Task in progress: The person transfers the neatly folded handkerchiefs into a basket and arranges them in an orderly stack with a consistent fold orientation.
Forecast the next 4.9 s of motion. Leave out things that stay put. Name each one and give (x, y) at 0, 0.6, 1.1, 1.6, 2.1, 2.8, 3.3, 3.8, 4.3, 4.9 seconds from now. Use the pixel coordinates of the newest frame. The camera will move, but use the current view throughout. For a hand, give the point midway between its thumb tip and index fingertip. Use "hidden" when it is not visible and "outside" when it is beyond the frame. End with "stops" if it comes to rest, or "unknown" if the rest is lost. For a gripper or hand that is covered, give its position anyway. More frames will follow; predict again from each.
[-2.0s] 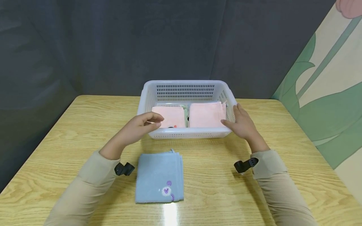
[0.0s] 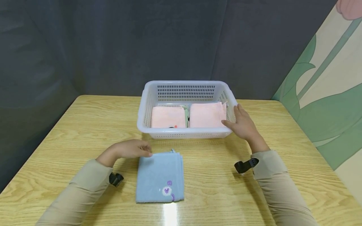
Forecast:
folded light blue handkerchief: (161, 178) (161, 178) (161, 178) (160, 179) (161, 177) (162, 173) (164, 171) (166, 162) (168, 154) (168, 144)
left hand: (156, 153) (156, 153) (157, 155) (157, 158) (158, 156) (161, 150) (162, 149) (162, 144) (161, 134) (158, 122)

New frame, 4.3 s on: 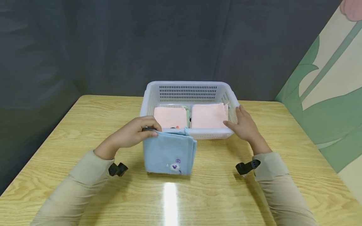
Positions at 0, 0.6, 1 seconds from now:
folded light blue handkerchief: (169, 154) (170, 143) (169, 134)
left hand: (163, 134) (160, 122) (157, 113)

